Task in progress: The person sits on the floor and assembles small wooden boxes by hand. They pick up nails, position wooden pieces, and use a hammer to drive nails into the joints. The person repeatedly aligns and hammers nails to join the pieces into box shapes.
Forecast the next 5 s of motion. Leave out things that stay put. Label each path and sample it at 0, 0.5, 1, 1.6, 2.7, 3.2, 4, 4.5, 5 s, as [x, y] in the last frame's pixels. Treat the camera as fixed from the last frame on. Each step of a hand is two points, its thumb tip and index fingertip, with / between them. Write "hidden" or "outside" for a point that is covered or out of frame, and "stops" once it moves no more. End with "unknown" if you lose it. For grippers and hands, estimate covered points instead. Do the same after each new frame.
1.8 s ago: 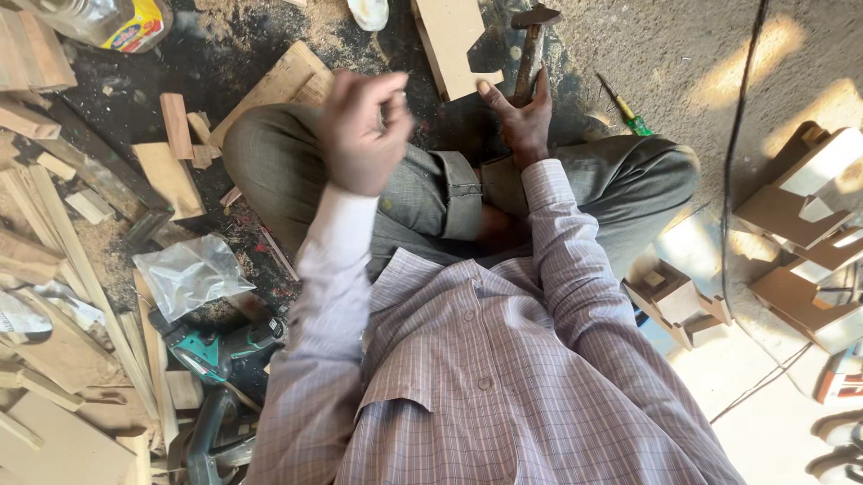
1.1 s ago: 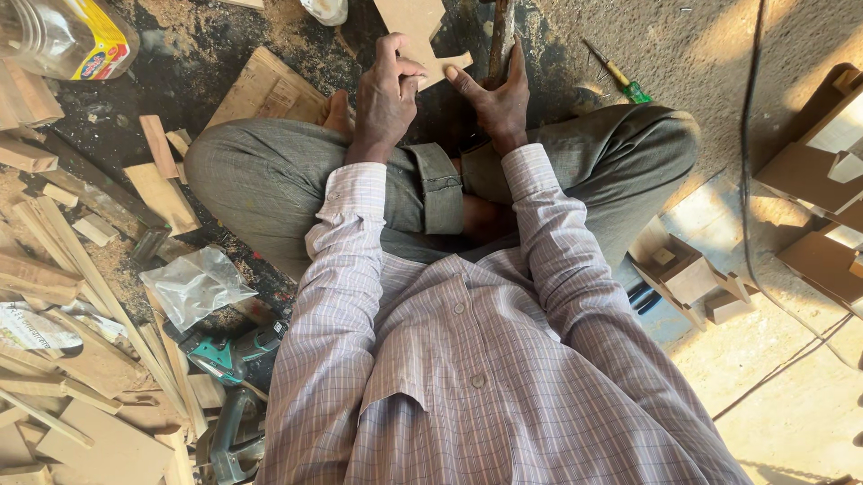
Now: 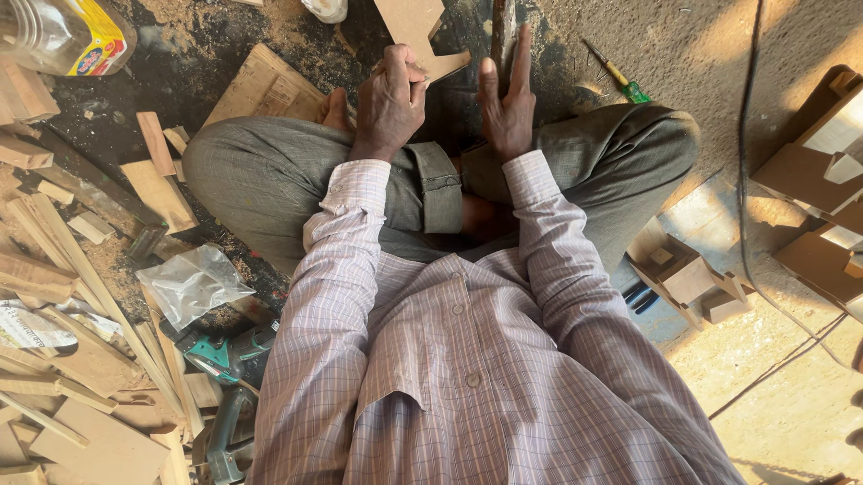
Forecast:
wooden-handled hammer: [504, 30] [469, 90] [475, 84] [467, 93] [519, 92] [565, 48] [553, 54] [537, 107] [506, 100]
wooden box with notched sides and long back: [415, 27] [423, 21] [422, 19] [426, 16] [420, 14] [440, 26] [438, 30] [447, 30] [451, 22]
left hand: [426, 76]/[412, 57] [430, 70]/[419, 56] [436, 72]/[420, 56] [435, 75]/[419, 55] [413, 74]/[434, 41] [457, 88]/[462, 49] [457, 78]/[472, 38] [473, 79]/[480, 36] [470, 65]/[487, 31]
right hand: [480, 65]/[531, 24] [484, 138]/[485, 91] [487, 131]/[497, 86] [485, 139]/[485, 92] [521, 132]/[547, 83] [525, 97]/[582, 57] [520, 91]/[571, 57] [522, 148]/[554, 108] [518, 148]/[535, 106]

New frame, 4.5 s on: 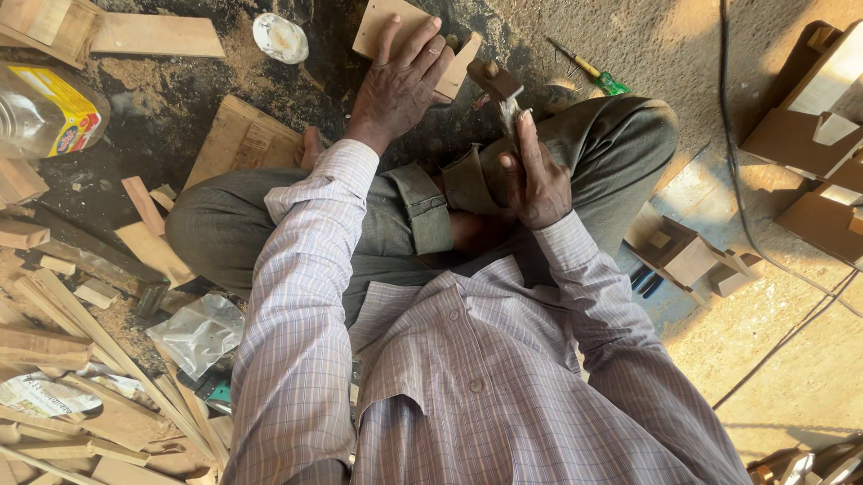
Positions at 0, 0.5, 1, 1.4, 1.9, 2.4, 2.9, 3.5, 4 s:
wooden-handled hammer: [510, 110] [480, 106] [514, 95] [534, 123] [480, 94] [535, 118] [505, 76] [562, 48] [568, 44]
left hand: [445, 87]/[445, 45] [440, 75]/[451, 39] [444, 77]/[453, 40] [443, 72]/[452, 37] [443, 79]/[451, 43] [450, 83]/[451, 40] [441, 72]/[449, 36] [379, 138]/[348, 118] [235, 257]/[230, 255]
right hand: [502, 153]/[526, 110] [500, 151]/[508, 108] [515, 142]/[534, 99] [516, 151]/[541, 116] [501, 148]/[508, 103] [508, 145]/[531, 99] [509, 135]/[529, 89] [550, 98]/[591, 51] [558, 88]/[590, 44]

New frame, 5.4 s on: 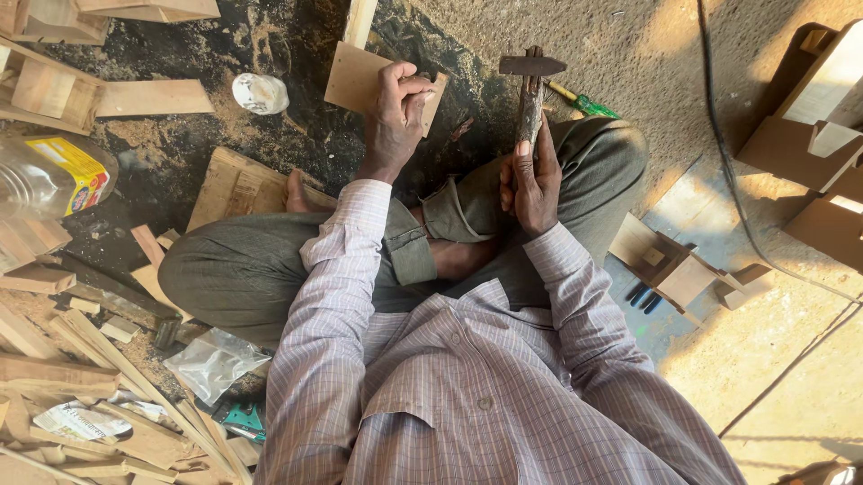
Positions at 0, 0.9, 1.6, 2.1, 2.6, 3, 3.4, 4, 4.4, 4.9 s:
wooden-handled hammer: [531, 105] [513, 109] [493, 104] [474, 108] [490, 100] [487, 100] [482, 106] [507, 91] [498, 90] [478, 104]
wooden box with notched sides and long back: [378, 86] [376, 83] [383, 78] [385, 76] [387, 75] [387, 66] [385, 65] [369, 65] [368, 62] [376, 56]
left hand: [422, 91]/[411, 69] [437, 93]/[421, 82] [445, 90]/[430, 81] [444, 90]/[432, 80] [452, 99]/[432, 77] [449, 101]/[434, 82] [445, 100]/[430, 76] [425, 109]/[407, 69] [426, 106]/[405, 65] [433, 103]/[414, 65]
right hand: [522, 145]/[541, 108] [505, 153]/[541, 108] [493, 156]/[507, 112] [491, 156]/[493, 111] [501, 149]/[511, 102] [498, 148]/[508, 104] [496, 151]/[503, 112] [511, 137]/[531, 87] [505, 135]/[523, 86] [486, 147]/[496, 102]

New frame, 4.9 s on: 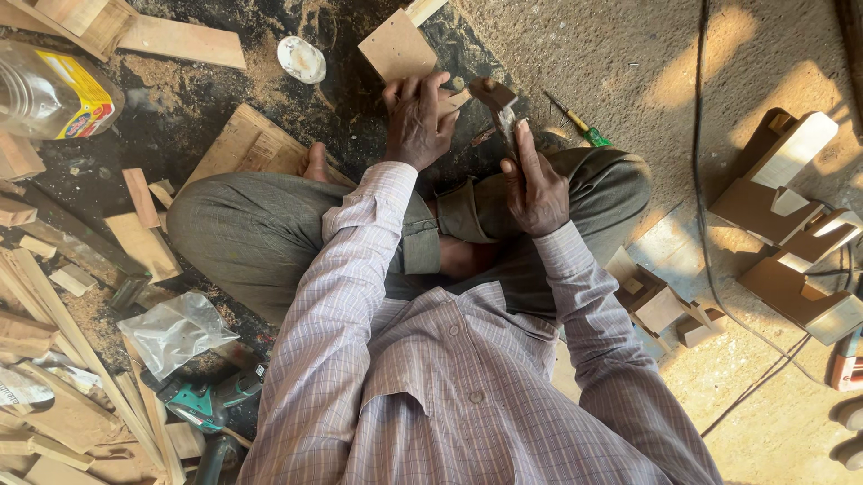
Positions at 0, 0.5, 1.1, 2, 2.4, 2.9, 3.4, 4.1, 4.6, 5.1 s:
wooden-handled hammer: [504, 119] [477, 121] [493, 130] [521, 134] [476, 116] [511, 115] [489, 106] [554, 121] [550, 122] [535, 100]
wooden box with notched sides and long back: [409, 59] [408, 58] [407, 58] [407, 57] [407, 55] [409, 56] [406, 53] [425, 62] outside outside
left hand: [452, 114]/[445, 75] [454, 113]/[447, 72] [452, 115]/[445, 71] [454, 110]/[446, 70] [453, 110]/[446, 66] [454, 105]/[447, 66] [452, 113]/[445, 74] [405, 60]/[402, 48] outside [418, 47]/[413, 36]
right hand: [503, 160]/[522, 119] [499, 165]/[504, 125] [505, 158]/[514, 120] [507, 159]/[519, 121] [497, 155]/[503, 114] [503, 152]/[517, 110] [501, 156]/[513, 111] [542, 157]/[578, 120] [537, 158]/[573, 122] [518, 137]/[548, 112]

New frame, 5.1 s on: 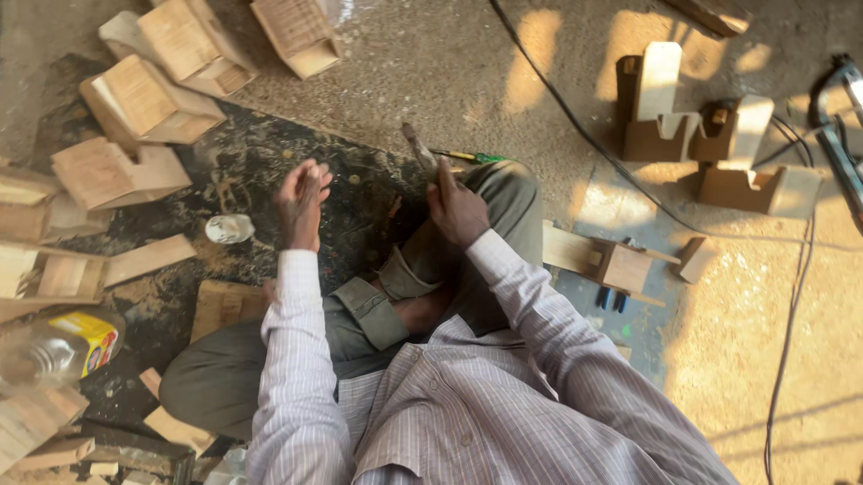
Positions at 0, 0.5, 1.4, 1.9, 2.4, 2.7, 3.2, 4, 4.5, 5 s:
wooden-handled hammer: [425, 156] [424, 130] stops
unfinished wooden box with long rounded back: [610, 263] [610, 263] [656, 262] [378, 214] [333, 223] stops
small white glue cup: [229, 229] [229, 229] [229, 229] [229, 229] [229, 229] [231, 224] [226, 267] [228, 319] [240, 310] [223, 209]
small square wooden panel: [626, 268] [626, 268] [684, 270] [428, 189] [370, 201] [360, 205] stops
left hand: [314, 170]/[313, 162] [323, 220]/[312, 209] [323, 223]/[307, 209] [287, 245]/[271, 231] [284, 225]/[219, 239] [271, 211]/[213, 215] [288, 231]/[225, 236] [281, 267]/[228, 264] [293, 252]/[231, 261] [269, 190]/[204, 189]
right hand: [433, 188]/[446, 157] [487, 173]/[507, 137] [720, 251]/[719, 245] [454, 130]/[455, 123] [382, 169]/[375, 153] [394, 164]/[392, 121] [314, 307]/[297, 248] [261, 355]/[273, 278] [302, 337]/[279, 300] [380, 267]/[371, 233]

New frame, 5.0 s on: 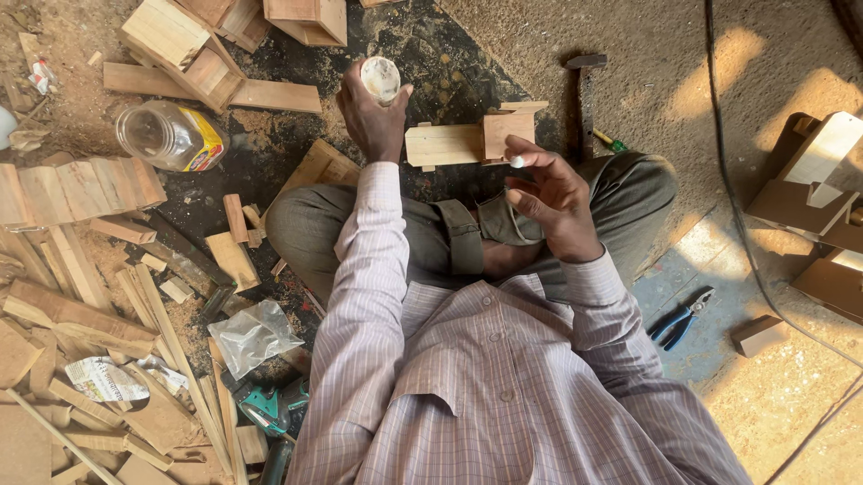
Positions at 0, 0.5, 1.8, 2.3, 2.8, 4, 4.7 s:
unfinished wooden box with long rounded back: [480, 140] [480, 140] [495, 137] [503, 140] stops
small white glue cup: [380, 79] [385, 99] stops
small square wooden panel: [508, 133] [508, 133] [524, 137] [527, 137] [556, 127] [576, 153] [566, 161]
left hand: [410, 86]/[359, 56] [379, 119]/[348, 84] [496, 105]/[487, 122] [501, 124]/[497, 132] [516, 144]/[506, 127] [508, 176]/[512, 144] [504, 177]/[506, 147]
right hand: [510, 195]/[520, 161] [527, 161]/[574, 125] [501, 168]/[564, 111] [504, 172]/[572, 109] [512, 176]/[587, 116] [524, 189]/[548, 147] [528, 187]/[572, 137]

